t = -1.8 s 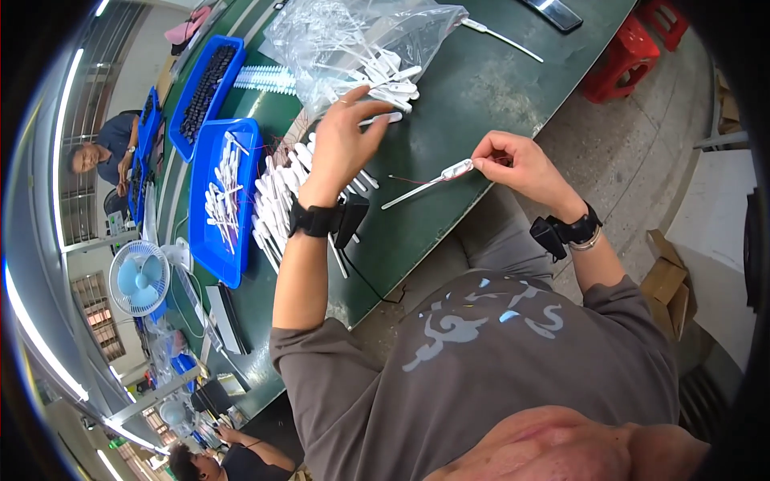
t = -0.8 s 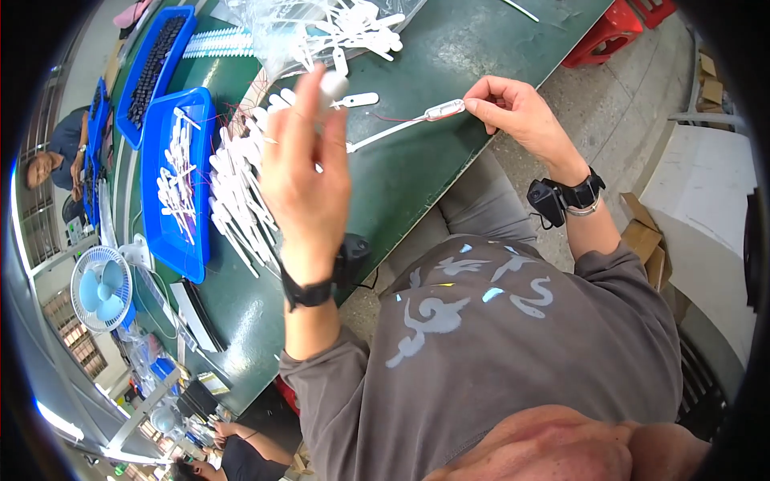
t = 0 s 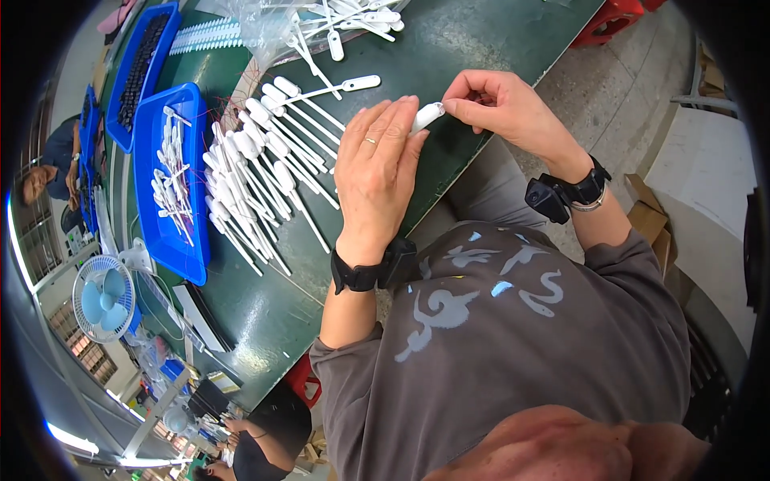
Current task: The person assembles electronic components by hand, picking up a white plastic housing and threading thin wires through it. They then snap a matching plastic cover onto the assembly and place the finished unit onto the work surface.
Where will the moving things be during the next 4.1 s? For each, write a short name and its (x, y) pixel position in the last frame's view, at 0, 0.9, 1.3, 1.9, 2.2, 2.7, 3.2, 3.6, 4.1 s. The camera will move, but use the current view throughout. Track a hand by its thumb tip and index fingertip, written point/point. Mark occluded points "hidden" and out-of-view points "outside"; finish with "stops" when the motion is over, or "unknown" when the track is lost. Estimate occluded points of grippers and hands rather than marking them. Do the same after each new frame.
white plastic housing with red and black wires: (426, 120) (412, 148) (407, 158) (404, 158) (405, 160) (404, 163) (424, 132) (417, 127) (423, 122)
white plastic cover with long stem: (420, 120) (363, 139) (363, 139) (363, 139) (363, 139) (363, 139) (372, 129) (348, 90) (423, 118)
left hand: (416, 135)/(413, 104) (429, 143)/(422, 125) (430, 145)/(429, 139) (425, 146)/(421, 141) (425, 148)/(420, 146) (425, 154)/(417, 156) (375, 122)/(364, 116) (353, 114)/(336, 91) (417, 131)/(410, 97)
right hand: (447, 106)/(451, 113) (446, 122)/(453, 126) (441, 132)/(448, 135) (436, 135)/(446, 137) (437, 140)/(446, 139) (435, 146)/(446, 144) (463, 111)/(472, 113) (459, 106)/(470, 110) (450, 106)/(459, 110)

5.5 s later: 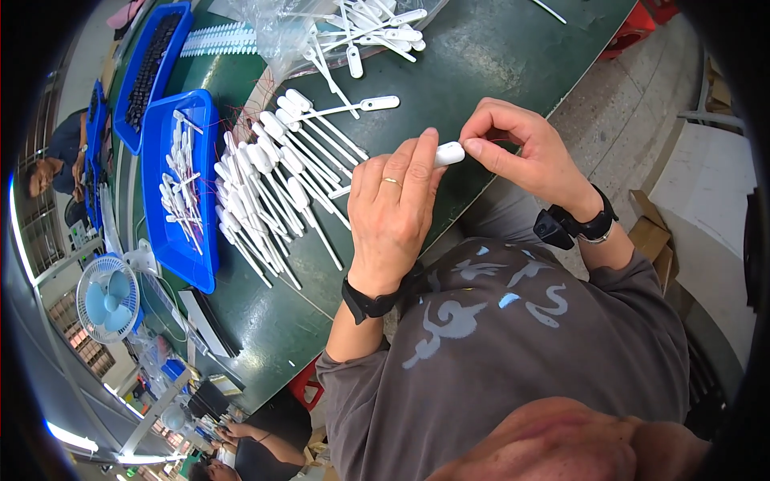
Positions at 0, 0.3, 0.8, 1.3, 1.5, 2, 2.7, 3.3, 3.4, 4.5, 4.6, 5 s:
white plastic housing with red and black wires: (440, 160) (450, 168) (458, 173) (437, 174) (458, 165) (445, 175) (447, 179) (452, 163) (451, 163) (436, 160) (440, 161) (441, 169)
white plastic cover with long stem: (442, 154) (450, 160) (458, 166) (437, 168) (458, 159) (446, 167) (448, 173) (452, 157) (451, 157) (431, 156) (437, 156) (440, 162)
left hand: (432, 170)/(429, 133) (432, 171)/(432, 139) (432, 178)/(440, 142) (433, 177)/(441, 145) (435, 177)/(442, 146) (441, 178)/(443, 150) (446, 180)/(448, 165) (438, 171)/(442, 146) (438, 172)/(442, 147) (438, 175)/(434, 152) stops
right hand: (471, 148)/(470, 147) (471, 171)/(466, 156) (471, 185)/(467, 161) (468, 178)/(466, 159) (468, 177)/(465, 158) (467, 176)/(461, 156) (473, 177)/(464, 161) (469, 167)/(461, 150) (468, 169)/(459, 152) (464, 147)/(441, 128) (460, 156)/(440, 137) (455, 169)/(444, 154)

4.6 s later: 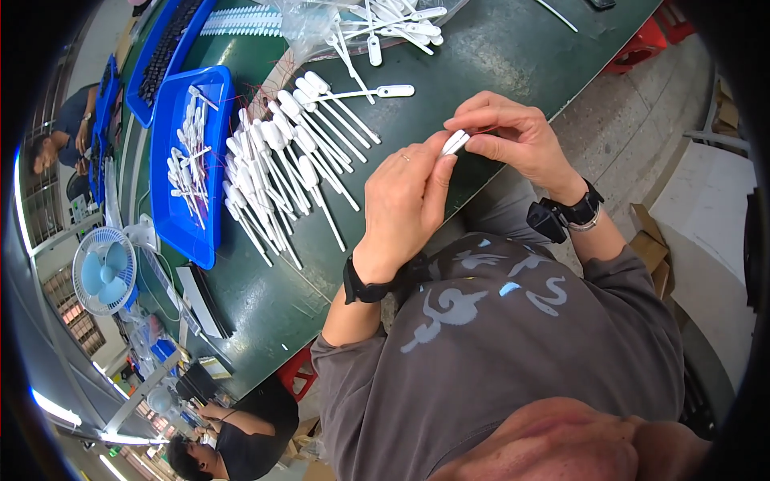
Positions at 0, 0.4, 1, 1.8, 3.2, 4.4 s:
white plastic housing with red and black wires: (451, 149) (452, 155) (447, 151) (441, 148) (466, 165) (471, 168)
white plastic cover with long stem: (449, 144) (451, 149) (445, 144) (443, 142) (465, 160) (468, 164)
left hand: (452, 164)/(446, 143) (450, 160)/(446, 143) (450, 161)/(440, 141) (441, 159)/(429, 136) (464, 170)/(448, 164) (443, 169)/(452, 152)
right hand: (471, 145)/(452, 126) (465, 157)/(456, 141) (461, 155)/(450, 137) (461, 156)/(442, 131) (478, 160)/(458, 150) (467, 183)/(454, 163)

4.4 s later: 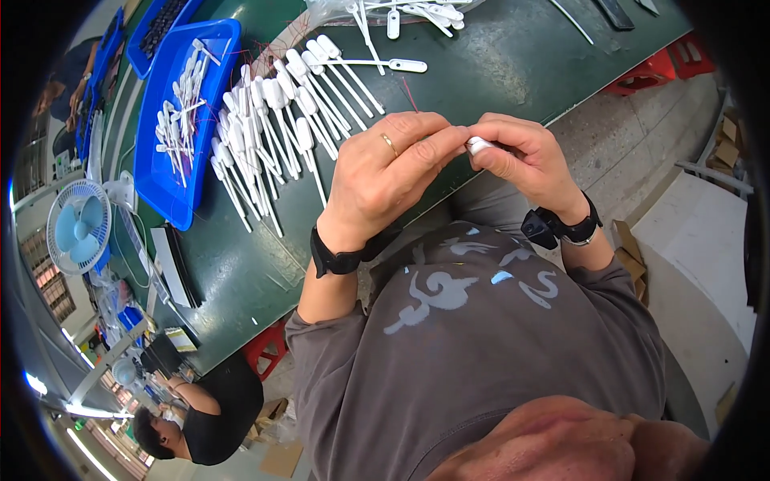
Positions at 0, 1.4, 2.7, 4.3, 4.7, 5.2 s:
white plastic housing with red and black wires: (478, 148) (478, 155) (482, 149) (479, 172) (480, 187) (473, 156)
white plastic cover with long stem: (475, 143) (477, 150) (479, 143) (479, 165) (479, 181) (471, 150)
left hand: (448, 146)/(463, 128) (451, 147)/(464, 141) (478, 159)/(469, 137) (471, 178)/(471, 151) (473, 194)/(477, 168) (476, 171)/(468, 147)
right hand: (472, 161)/(459, 142) (478, 161)/(460, 145) (480, 149)/(452, 145) (460, 210)/(443, 131) (463, 222)/(448, 151) (468, 196)/(447, 130)

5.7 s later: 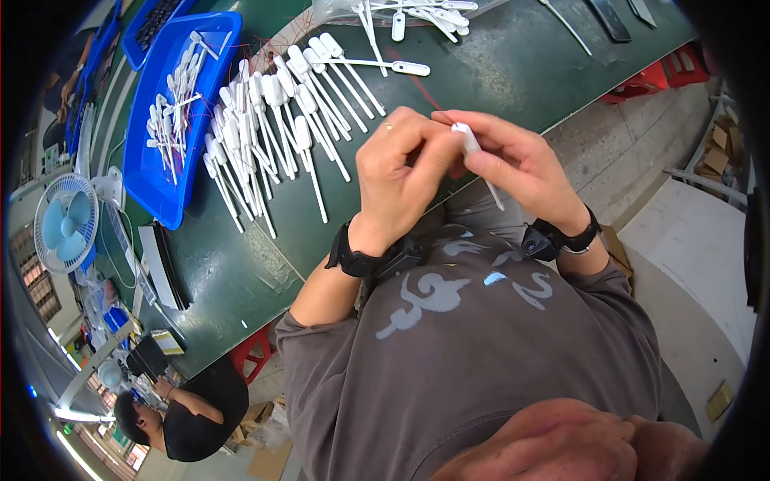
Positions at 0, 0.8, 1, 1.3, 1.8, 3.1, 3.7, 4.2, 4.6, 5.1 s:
white plastic housing with red and black wires: (474, 150) (466, 127) (469, 123) (452, 112) (448, 102) (455, 112) (451, 129) (455, 117) stops
white plastic cover with long stem: (472, 146) (468, 122) (472, 119) (453, 109) (446, 98) (453, 105) (449, 125) (454, 113) stops
left hand: (467, 149)/(451, 134) (453, 141)/(449, 131) (456, 140)/(452, 132) (437, 127)/(430, 121) (372, 85)/(366, 75) (380, 101)/(398, 96) (403, 126)/(411, 105) (400, 110)/(394, 74) (392, 105)/(383, 69) (402, 111)/(407, 101)
right hand: (468, 158)/(442, 122) (492, 111)/(470, 96) (499, 108)/(477, 92) (537, 112)/(547, 92) (473, 129)/(462, 114) (477, 117)/(472, 112) (468, 128)/(463, 123) (475, 119)/(472, 116) (477, 120)/(468, 113) (482, 118)/(474, 111)

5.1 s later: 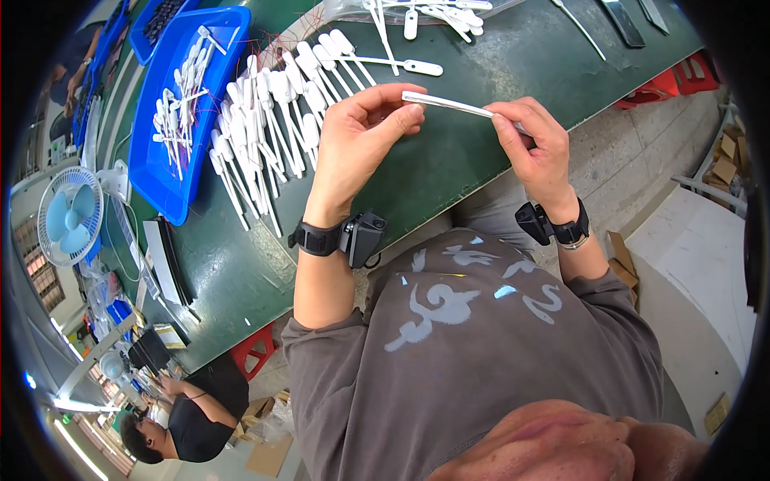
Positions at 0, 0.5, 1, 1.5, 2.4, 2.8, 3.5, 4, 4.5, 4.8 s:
white plastic housing with red and black wires: (472, 111) (481, 108) (479, 110) (471, 112) (466, 111) (464, 114) (463, 118) (464, 114) (477, 117) (487, 120)
white plastic cover with long stem: (472, 108) (480, 103) (478, 105) (471, 107) (465, 107) (464, 111) (463, 117) (464, 113) (477, 116) (487, 118)
left hand: (416, 107)/(421, 97) (421, 104)/(422, 90) (416, 97)/(417, 93) (412, 99)/(412, 95) (407, 98)/(403, 96) (406, 95)/(394, 80) (406, 94)/(399, 74) (423, 98)/(407, 61) (431, 110)/(420, 75) (435, 126)/(432, 108)
right hand: (498, 118)/(489, 110) (505, 114)/(497, 110) (499, 115)/(495, 109) (495, 117)/(485, 107) (492, 120)/(477, 106) (492, 123)/(477, 107) (487, 130)/(469, 116) (490, 130)/(480, 112) (496, 127)/(491, 112) (509, 126)/(502, 111)

